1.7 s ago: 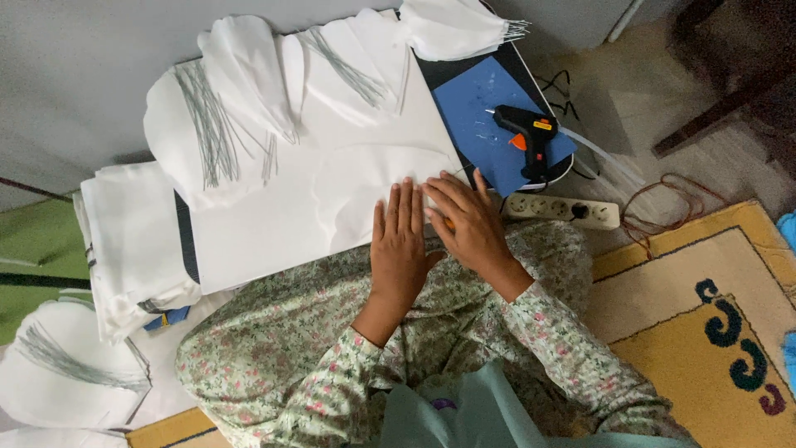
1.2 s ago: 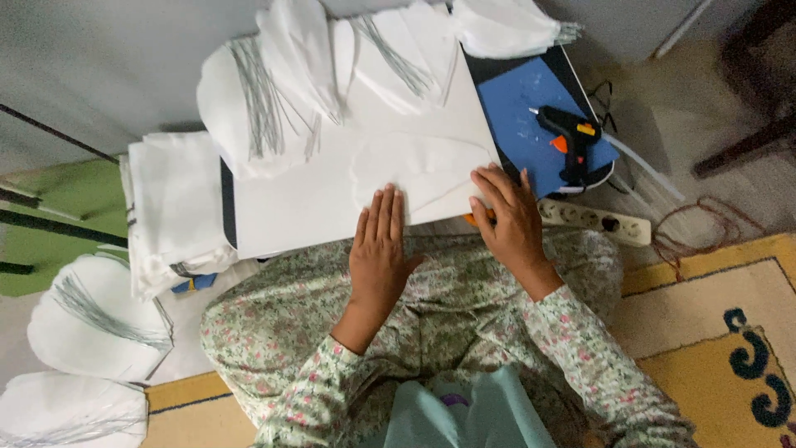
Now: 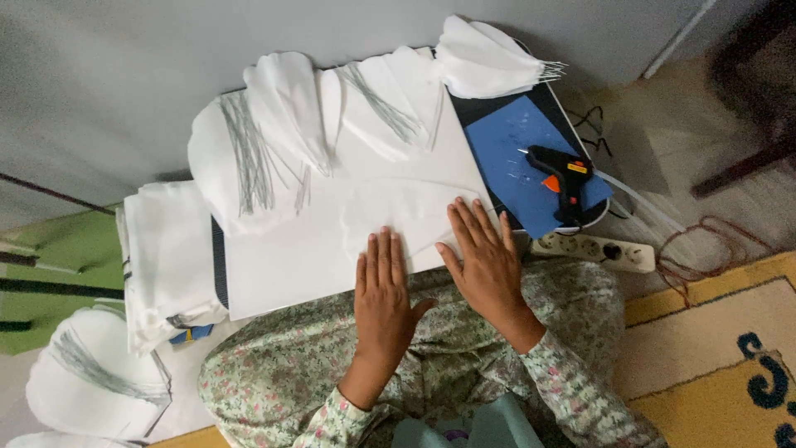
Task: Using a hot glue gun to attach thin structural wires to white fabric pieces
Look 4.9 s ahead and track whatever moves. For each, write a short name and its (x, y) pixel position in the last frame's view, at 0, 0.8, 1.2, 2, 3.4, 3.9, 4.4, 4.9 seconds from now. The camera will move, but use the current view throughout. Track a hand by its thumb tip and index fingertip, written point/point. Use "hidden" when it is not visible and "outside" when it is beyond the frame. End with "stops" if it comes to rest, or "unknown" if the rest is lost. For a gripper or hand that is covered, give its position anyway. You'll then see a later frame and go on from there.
left hand: (435, 303)/(395, 235) (426, 307)/(372, 240) (449, 315)/(402, 237) (452, 308)/(396, 229) (455, 291)/(418, 230) (457, 308)/(400, 235) (455, 291)/(400, 214) (418, 290)/(367, 232)
right hand: (438, 246)/(449, 208) (442, 238)/(440, 205) (441, 238)/(440, 206) (446, 227)/(452, 191) (446, 247)/(438, 221) (458, 237)/(457, 210) (433, 237)/(431, 202) (446, 234)/(443, 199)

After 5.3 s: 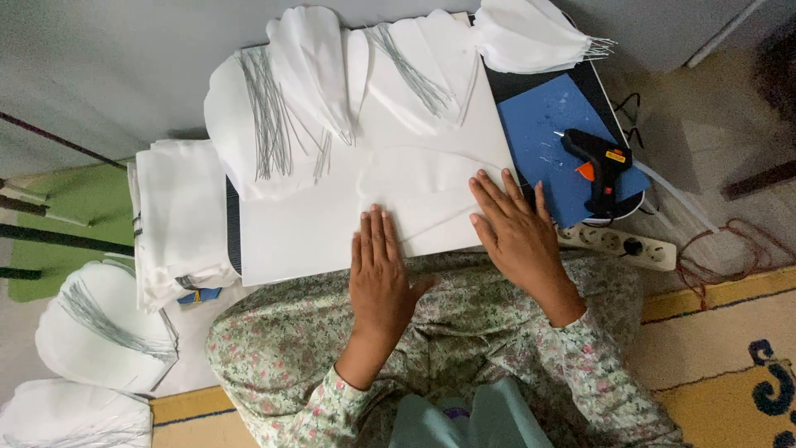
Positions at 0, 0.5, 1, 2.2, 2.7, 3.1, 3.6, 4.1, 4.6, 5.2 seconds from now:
left hand: (439, 282)/(387, 213) (491, 281)/(456, 191) (457, 282)/(408, 205) (494, 287)/(459, 205) (456, 294)/(410, 221) (470, 291)/(435, 211) (492, 253)/(452, 188) (416, 206)/(392, 172) (400, 201)/(389, 159) (406, 184)/(423, 174)
right hand: (474, 218)/(472, 181) (476, 219)/(469, 184) (477, 219)/(468, 185) (476, 228)/(471, 196) (485, 223)/(476, 193) (436, 232)/(430, 199) (477, 205)/(479, 168) (501, 197)/(502, 160) (560, 194)/(561, 177) (469, 182)/(454, 177)

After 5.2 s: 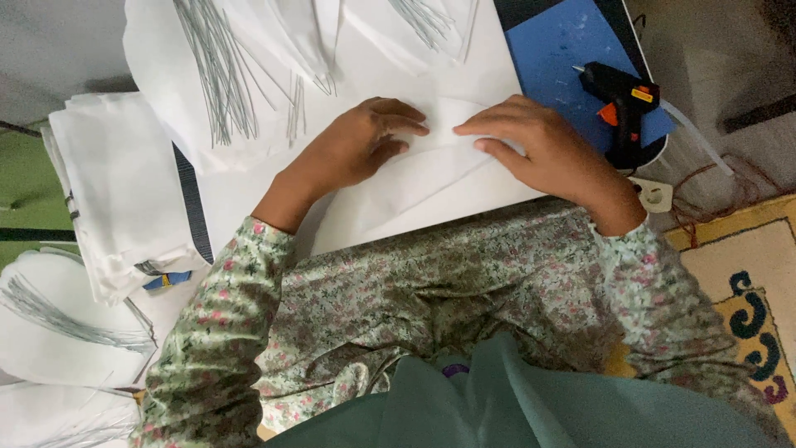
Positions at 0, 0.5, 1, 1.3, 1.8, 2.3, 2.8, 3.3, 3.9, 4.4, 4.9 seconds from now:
white fabric petal with thin wire: (410, 164) (399, 159) (402, 139) (397, 136) (416, 159) (438, 179) (438, 192) (429, 198) (427, 202) (430, 196) (426, 192)
left hand: (400, 147)/(421, 133) (398, 149)/(412, 138) (402, 166)/(409, 144) (394, 160)/(402, 128) (434, 258)/(429, 249) (426, 256)/(410, 234) (425, 251)/(412, 231) (411, 248)/(414, 242) (405, 238)/(397, 238) (390, 243)/(368, 236) (396, 222)/(402, 209)
right hand: (484, 143)/(463, 137) (446, 168)/(448, 160) (487, 180)/(464, 176) (488, 186)/(467, 179) (470, 203)/(458, 187) (469, 211)/(462, 211) (469, 217)/(450, 222) (465, 225)/(449, 232) (458, 216)/(437, 223) (458, 215)/(438, 222) (470, 215)/(453, 218)

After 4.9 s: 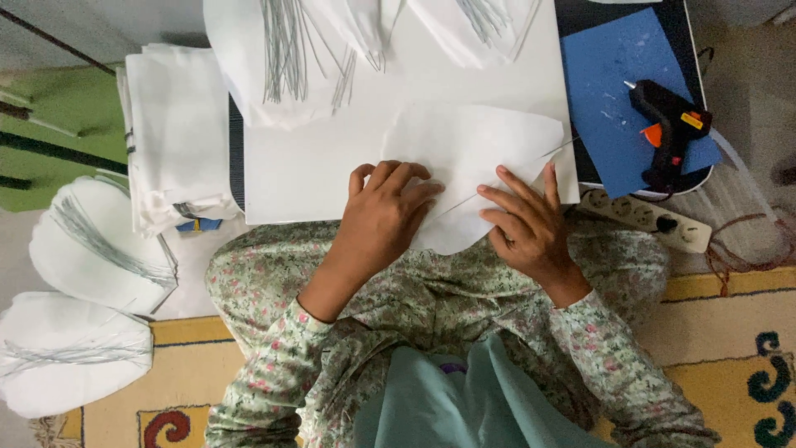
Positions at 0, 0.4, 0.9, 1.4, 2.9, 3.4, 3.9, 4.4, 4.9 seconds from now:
white fabric petal with thin wire: (463, 169) (473, 168) (469, 155) (479, 139) (467, 150) (467, 141) (465, 147) stops
black and orange hot glue gun: (674, 119) (674, 119) (674, 119) (674, 119) (674, 119) (674, 119) (674, 119) (670, 107) (668, 95)
left hand: (426, 203)/(434, 191) (431, 194)/(431, 164) (425, 157)/(407, 109) (464, 169)/(476, 157) (473, 147)/(495, 145) (504, 148)/(518, 135) (503, 146)/(523, 135) stops
right hand: (499, 210)/(481, 210) (494, 207)/(473, 208) (492, 203)/(470, 191) (499, 205)/(506, 166) (502, 202)/(519, 160) (501, 201)/(518, 158) (505, 202)/(523, 159) (719, 129)/(734, 129) (678, 134)/(721, 128)

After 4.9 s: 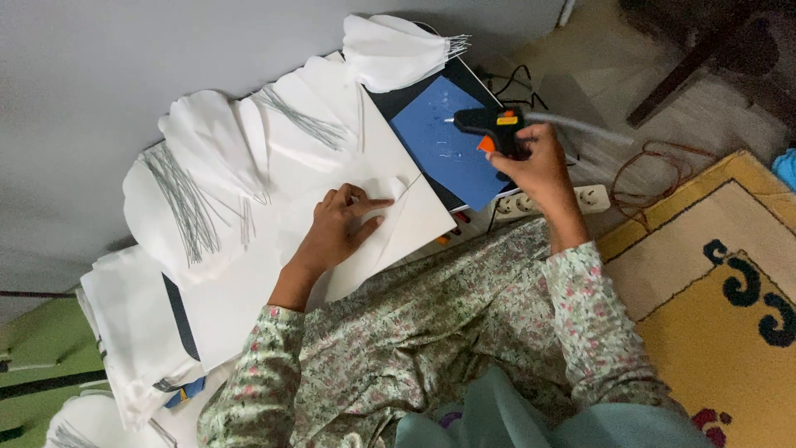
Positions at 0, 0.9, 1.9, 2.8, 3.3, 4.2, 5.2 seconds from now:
black and orange hot glue gun: (495, 127) (499, 165) (484, 174) (450, 193) (449, 192) (449, 189) (450, 185)
left hand: (380, 220)/(390, 204) (380, 210)/(392, 197) (379, 202)/(384, 197) (372, 208)/(375, 202) stops
right hand: (493, 157)/(522, 139) (490, 175)/(484, 166) (477, 186)/(468, 175) (443, 202)/(444, 201) (438, 207)/(442, 199) (440, 203)/(445, 203) (435, 188)/(435, 204)

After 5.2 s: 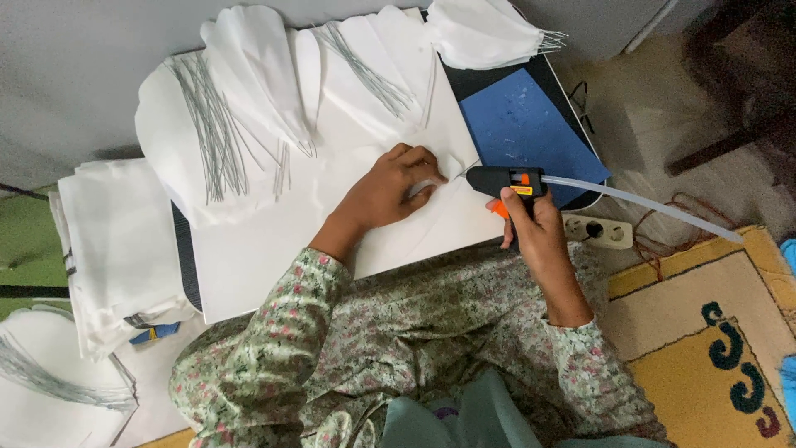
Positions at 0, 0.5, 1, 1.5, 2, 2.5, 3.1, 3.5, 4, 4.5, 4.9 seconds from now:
white fabric petal with thin wire: (392, 205) (390, 204) (392, 205) (390, 210) (393, 211) (393, 209) (394, 211) (392, 213) (394, 214) (383, 223) (390, 220)
black and orange hot glue gun: (510, 184) (506, 184) (508, 184) (514, 185) (508, 184) (508, 183) (507, 183) (506, 182) (507, 184) (537, 177) (567, 183)
left hand: (433, 189)/(437, 183) (431, 189)/(437, 183) (432, 189)/(438, 184) (432, 192)/(440, 182) (432, 190)/(443, 181) (433, 190)/(443, 180) (433, 193)/(443, 183) (433, 192)/(441, 180) (432, 194)/(439, 184) (401, 197)/(414, 179) (391, 257)/(373, 229)
right hand: (510, 187)/(499, 202) (506, 194)/(504, 200) (511, 192)/(507, 196) (519, 192)/(511, 192) (508, 189)/(502, 197) (503, 195)/(493, 205) (506, 192)/(501, 198) (508, 190)/(509, 188) (508, 190)/(511, 191) (554, 184)/(534, 180) (589, 193)/(561, 184)

